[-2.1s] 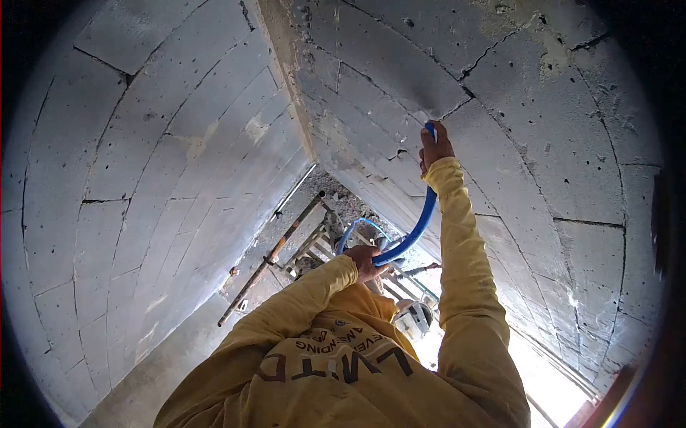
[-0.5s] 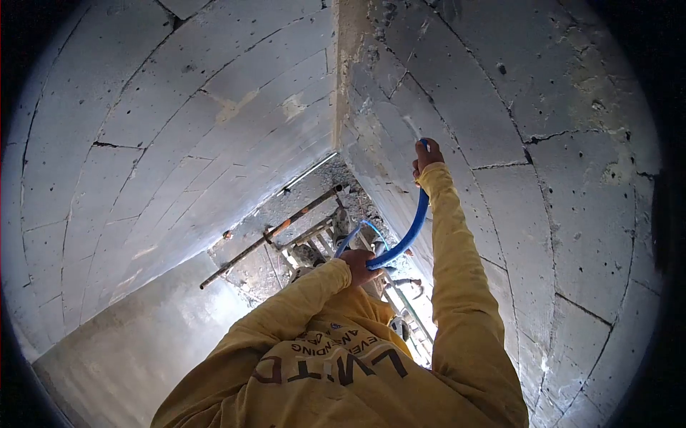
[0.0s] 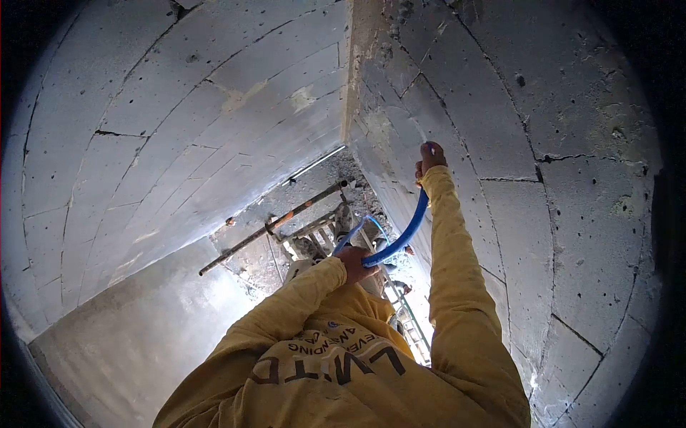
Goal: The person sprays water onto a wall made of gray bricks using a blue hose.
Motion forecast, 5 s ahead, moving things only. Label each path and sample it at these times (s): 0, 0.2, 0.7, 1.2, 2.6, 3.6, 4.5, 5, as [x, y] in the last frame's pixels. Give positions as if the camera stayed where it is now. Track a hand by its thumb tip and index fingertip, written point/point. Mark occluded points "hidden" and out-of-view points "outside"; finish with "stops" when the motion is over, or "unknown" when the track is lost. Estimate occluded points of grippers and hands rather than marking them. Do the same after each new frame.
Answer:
blue hose: [408, 234] [413, 237] [412, 249] [405, 258] [396, 279] [417, 306] [438, 326] [453, 326]
left hand: [377, 270]/[369, 265] [378, 272]/[370, 265] [376, 281]/[367, 275] [369, 292]/[361, 284] [358, 312]/[351, 304] [367, 320]/[360, 312] [397, 340]/[396, 329] [415, 342]/[403, 334]
right hand: [424, 145]/[426, 145] [433, 155]/[435, 155] [432, 155]/[433, 151] [419, 168]/[422, 166] [397, 195]/[403, 189] [456, 228]/[459, 222] [507, 247]/[512, 240] [513, 246]/[522, 241]

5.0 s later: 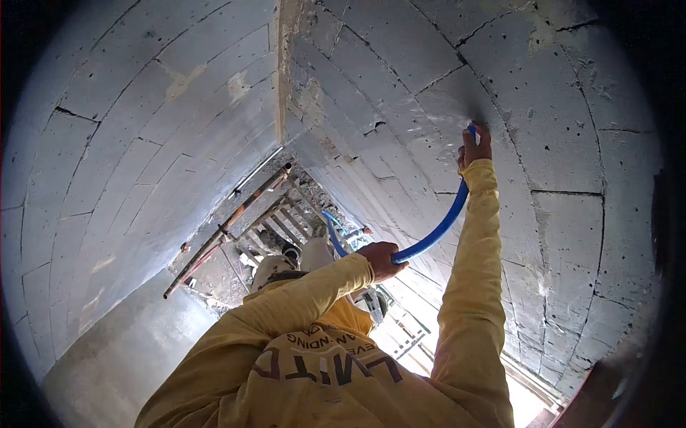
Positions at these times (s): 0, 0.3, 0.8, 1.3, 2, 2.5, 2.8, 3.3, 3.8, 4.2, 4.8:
blue hose: [439, 230] [446, 233] [453, 253] [463, 260] [531, 267] [585, 274] [575, 265] [573, 272] [577, 258] [571, 247] [546, 229]
left hand: [405, 265]/[390, 263] [413, 267]/[398, 267] [418, 285]/[409, 282] [427, 293]/[414, 290] [489, 293]/[471, 291] [536, 293]/[511, 290] [524, 297]/[502, 295] [525, 298]/[501, 298] [534, 284]/[507, 286] [527, 277]/[499, 284] [511, 273]/[485, 276]
right hand: [464, 131]/[471, 129] [465, 132]/[471, 131] [470, 163]/[473, 158] [482, 175]/[484, 169] [593, 173]/[590, 156] unknown

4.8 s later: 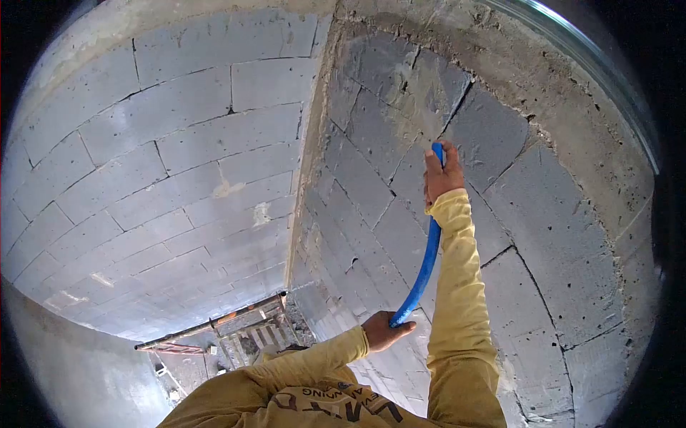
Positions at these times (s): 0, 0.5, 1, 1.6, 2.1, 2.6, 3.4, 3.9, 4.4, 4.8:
blue hose: [426, 270] [444, 306] [450, 336] [442, 356] [420, 365] [407, 371] [403, 374] [410, 382] [438, 373] [484, 348]
left hand: [417, 325]/[397, 336] [419, 350]/[403, 354] [418, 373]/[404, 373] [404, 387]/[393, 385] [380, 391]/[371, 385] [368, 395]/[361, 391] [365, 394]/[362, 389] [368, 400]/[362, 397] [391, 397]/[381, 394] [442, 386]/[425, 386]
right hand: [428, 153]/[434, 148] [470, 198]/[475, 189] [474, 231]/[477, 225] [455, 267]/[459, 261] [437, 290]/[440, 285] [427, 300]/[431, 294] [429, 309]/[433, 307] [439, 320]/[444, 318] [476, 300]/[481, 294] [527, 252]/[530, 245]

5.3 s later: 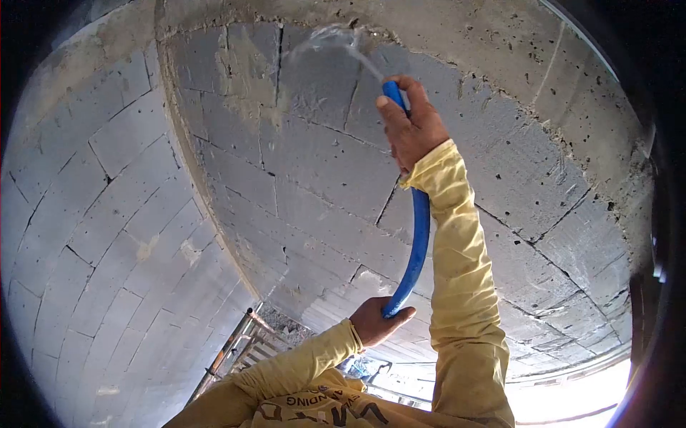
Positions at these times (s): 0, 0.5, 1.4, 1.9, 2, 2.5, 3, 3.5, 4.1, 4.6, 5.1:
blue hose: [418, 251] [385, 243] [404, 330] [387, 341] [386, 342] [382, 345] [381, 351] [381, 349] [375, 348] stops
left hand: [415, 313]/[397, 322] [393, 302]/[376, 317] [369, 366]/[368, 364] [350, 369]/[342, 366] [349, 369]/[341, 366] [345, 372]/[339, 368] [344, 374]/[338, 371] [342, 373]/[336, 370] [343, 374]/[335, 371] [340, 374]/[335, 370] [337, 376]/[330, 373]
right hand: [381, 103]/[392, 94] [338, 106]/[346, 96] [391, 248]/[394, 239] [388, 269]/[391, 263] [389, 269]/[391, 263] [388, 274]/[391, 270] [394, 280]/[397, 276] [399, 282]/[402, 278] [386, 278]/[390, 273] [385, 277]/[390, 272] [384, 281]/[387, 277]

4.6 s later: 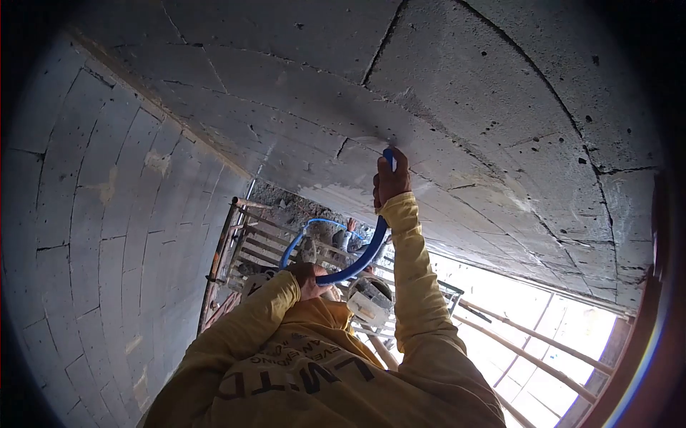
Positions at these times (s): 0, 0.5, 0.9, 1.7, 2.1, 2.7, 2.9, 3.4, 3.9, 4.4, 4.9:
blue hose: [368, 256] [367, 257] [365, 257] [375, 263] [388, 269] [404, 274] [409, 276] [419, 281] [424, 280] [426, 280] [433, 281]
left hand: [331, 290]/[325, 281] [328, 291]/[320, 284] [329, 289]/[320, 283] [336, 289]/[331, 283] [344, 293]/[336, 289] [359, 295]/[347, 292] [365, 297]/[358, 294] [375, 301]/[368, 295] [380, 306]/[372, 300] [384, 304]/[374, 298] [387, 304]/[382, 298]
right hand: [382, 160]/[389, 152] [380, 164]/[385, 158] [378, 163]/[383, 158] [400, 173]/[404, 170] [417, 184]/[420, 179] [441, 194]/[442, 191] [447, 196]/[449, 192] [460, 202]/[461, 198] [463, 203]/[462, 201] [466, 206]/[466, 204] [476, 213]/[476, 208]

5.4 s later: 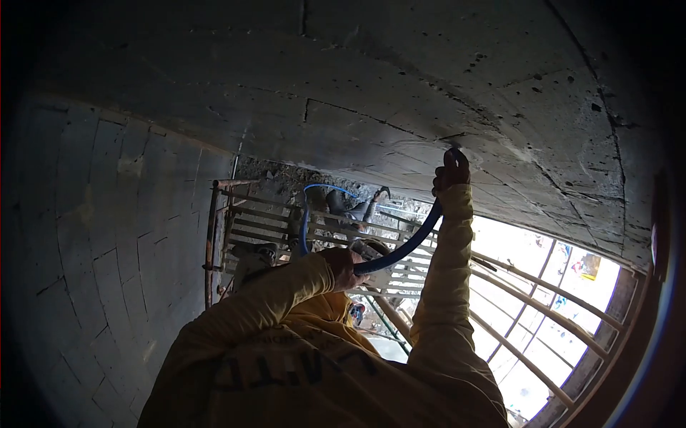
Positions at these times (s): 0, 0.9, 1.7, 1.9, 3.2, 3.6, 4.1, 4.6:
blue hose: [411, 245] [389, 246] [363, 240] [353, 236] [354, 227] [351, 228] [349, 225] [345, 225]
left hand: [366, 278]/[361, 273] [347, 287]/[340, 280] [338, 285]/[333, 277] [336, 284]/[329, 276] [331, 280]/[328, 269] stops
right hand: [446, 157]/[447, 151] [398, 141]/[401, 130] [333, 118]/[339, 110] [312, 116]/[320, 108] [318, 122]/[324, 117] [312, 120]/[317, 117] [309, 120]/[315, 117] [300, 117]/[307, 111]

